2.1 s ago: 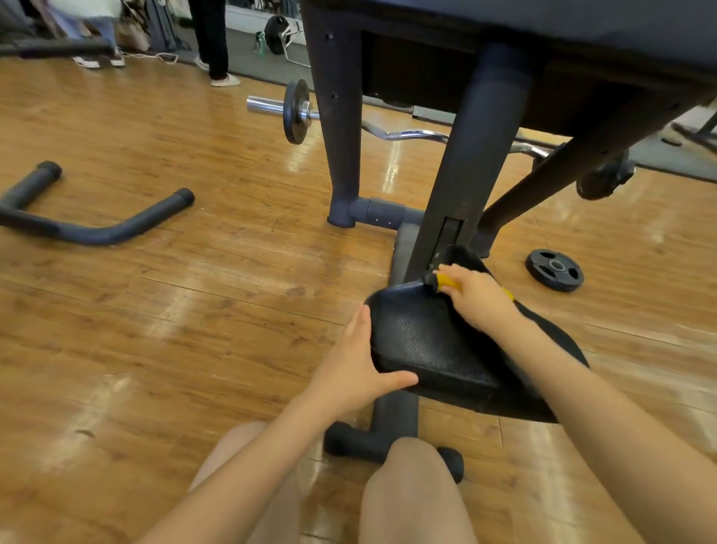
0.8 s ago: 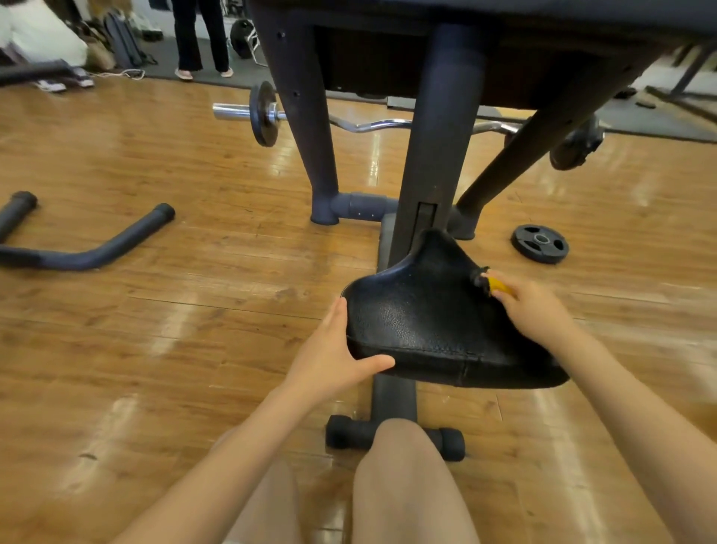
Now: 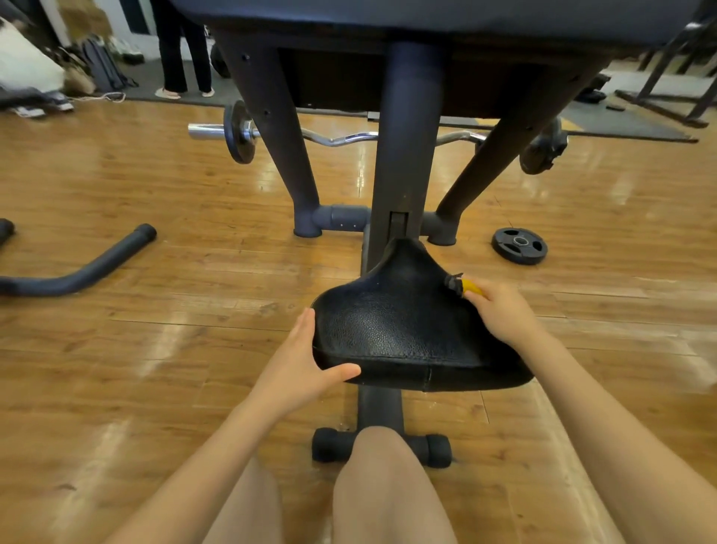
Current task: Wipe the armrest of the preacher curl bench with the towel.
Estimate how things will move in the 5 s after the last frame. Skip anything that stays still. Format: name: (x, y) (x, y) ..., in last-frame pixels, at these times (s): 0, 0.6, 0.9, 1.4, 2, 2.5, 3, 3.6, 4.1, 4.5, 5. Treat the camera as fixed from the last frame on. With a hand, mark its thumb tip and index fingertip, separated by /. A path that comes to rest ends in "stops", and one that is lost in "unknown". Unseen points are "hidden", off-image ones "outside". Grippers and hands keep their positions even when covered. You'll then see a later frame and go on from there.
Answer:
yellow and black towel: (466, 287) (504, 323) (482, 288) (472, 265) (461, 270) (522, 309) (518, 354) (452, 364) (416, 353) (419, 366) (434, 369)
left hand: (364, 367)/(321, 298) (404, 308)/(390, 277) (400, 310)/(390, 281) (405, 313)/(390, 281) (401, 313)/(388, 285) (400, 311)/(390, 283) (399, 313)/(391, 283) (386, 300)/(386, 284) (342, 328)/(350, 299) (382, 348)/(384, 316) (412, 412)/(412, 357)
right hand: (466, 290)/(457, 280) (488, 327)/(475, 301) (481, 290)/(467, 288) (472, 248)/(462, 255) (459, 273)/(455, 290) (520, 307)/(501, 301) (512, 353)/(510, 330) (404, 362)/(406, 334) (358, 358)/(369, 335) (404, 370)/(415, 304) (434, 374)/(435, 314)

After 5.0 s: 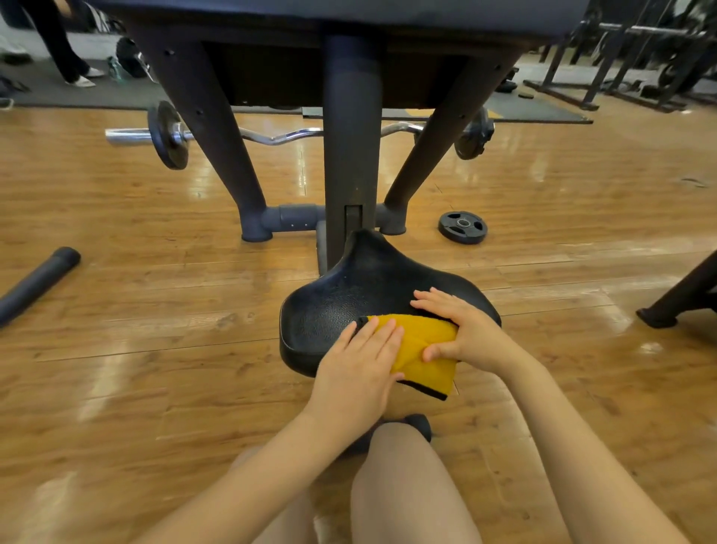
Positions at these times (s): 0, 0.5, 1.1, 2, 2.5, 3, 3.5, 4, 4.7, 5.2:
yellow and black towel: (412, 351) (401, 344) (298, 321) (332, 270) (366, 230) (347, 259) (371, 227) (382, 256) (359, 212) (390, 241)
left hand: (398, 395)/(390, 343) (414, 390)/(388, 335) (299, 315)/(282, 304) (338, 263)/(331, 276) (380, 222)/(361, 238) (352, 266)/(351, 271) (386, 222)/(367, 233) (398, 263)/(401, 235) (347, 282)/(327, 258) (346, 280)/(328, 255)
right hand: (413, 356)/(406, 299) (450, 285)/(436, 273) (413, 293)/(412, 277) (424, 292)/(414, 279) (424, 291)/(414, 279) (427, 291)/(415, 280) (445, 269)/(438, 264) (448, 276)/(440, 267) (362, 200)/(360, 190) (385, 215)/(380, 231)

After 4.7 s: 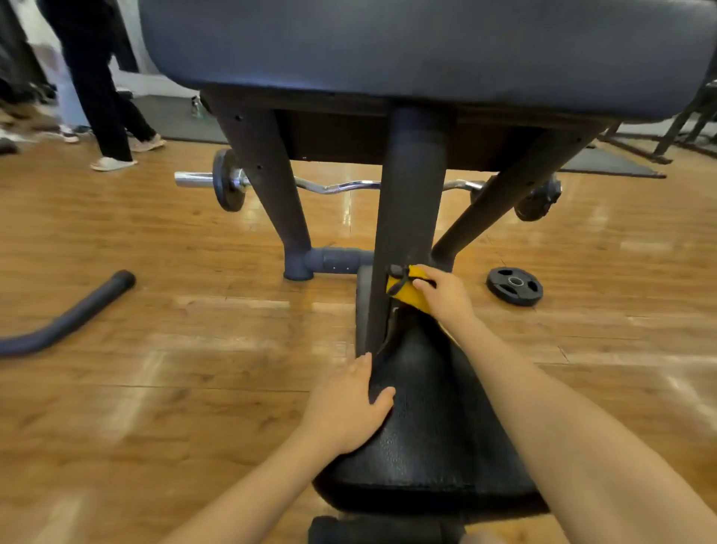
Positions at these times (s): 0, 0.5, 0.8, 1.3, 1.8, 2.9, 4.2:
yellow and black towel: (410, 288) (442, 323) (454, 331) (528, 388) (467, 398) (506, 405) (519, 439)
left hand: (391, 381)/(371, 343) (391, 379)/(372, 340) (393, 379)/(374, 342) (394, 379)/(386, 360) (374, 368)/(377, 363) (344, 419)/(333, 376) (345, 427)/(336, 384)
right hand: (415, 278)/(413, 264) (439, 295)/(431, 308) (454, 337)/(449, 351) (548, 414)/(527, 405) (449, 408)/(442, 371) (496, 413)/(486, 384) (497, 459)/(514, 416)

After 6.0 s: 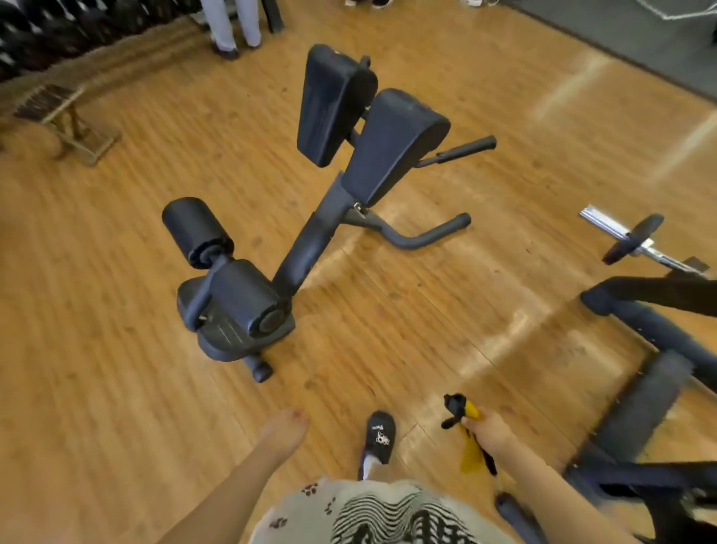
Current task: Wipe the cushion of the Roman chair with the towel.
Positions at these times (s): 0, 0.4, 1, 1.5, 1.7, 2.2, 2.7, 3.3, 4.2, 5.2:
yellow and black towel: (469, 428) (452, 257) (432, 67) (410, 87) (426, 97) (415, 86) (408, 82) (396, 88) (408, 87) (390, 93)

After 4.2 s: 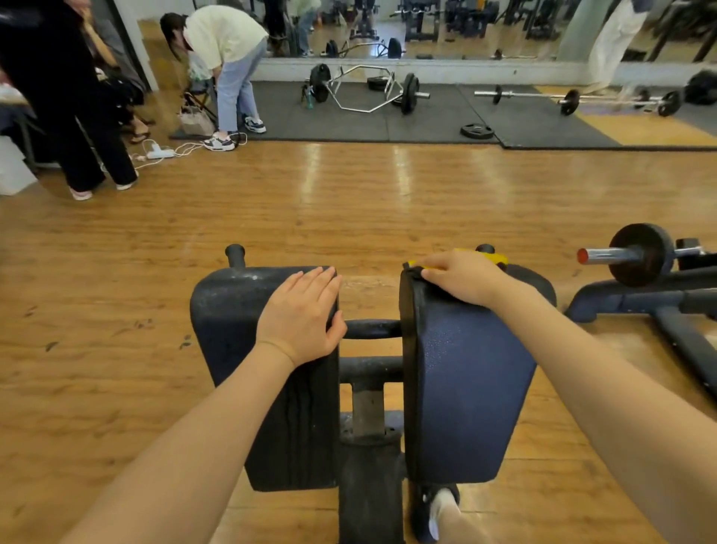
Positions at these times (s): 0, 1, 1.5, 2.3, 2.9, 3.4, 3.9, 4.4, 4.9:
yellow and black towel: (459, 261) (459, 291) (467, 309) (522, 302) (536, 324) (516, 341) (527, 352) (475, 375) (469, 348)
right hand: (421, 266)/(413, 263) (416, 317)/(408, 295) (416, 329)/(416, 293) (485, 316)/(489, 284) (512, 330)/(507, 298) (495, 356)/(477, 327) (510, 365)/(494, 335) (458, 394)/(440, 360) (444, 355)/(435, 323)

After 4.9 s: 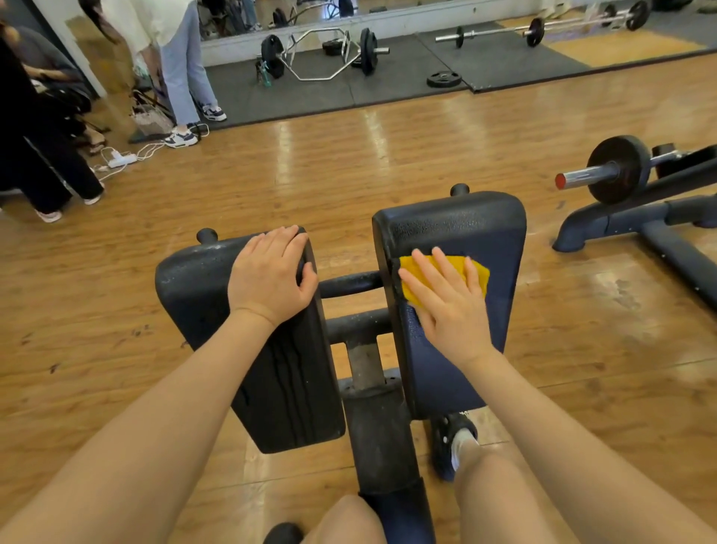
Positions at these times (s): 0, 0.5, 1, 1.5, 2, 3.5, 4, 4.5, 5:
yellow and black towel: (444, 278) (464, 387) (473, 293) (464, 341) (476, 390) (439, 233) (454, 336) (518, 339) (526, 197)
left hand: (307, 262)/(298, 241) (308, 262)/(298, 241) (308, 262)/(299, 239) (309, 260)/(300, 237) (308, 262)/(300, 237) (309, 263)/(300, 240) (308, 264)/(298, 243) (453, 250)/(453, 208) (469, 245)/(460, 209)
right hand: (421, 291)/(406, 260) (458, 405)/(425, 371) (452, 309)/(448, 278) (460, 361)/(445, 328) (481, 416)/(442, 394) (432, 262)/(410, 234) (449, 361)/(424, 329) (531, 329)/(523, 311) (518, 202)/(505, 192)

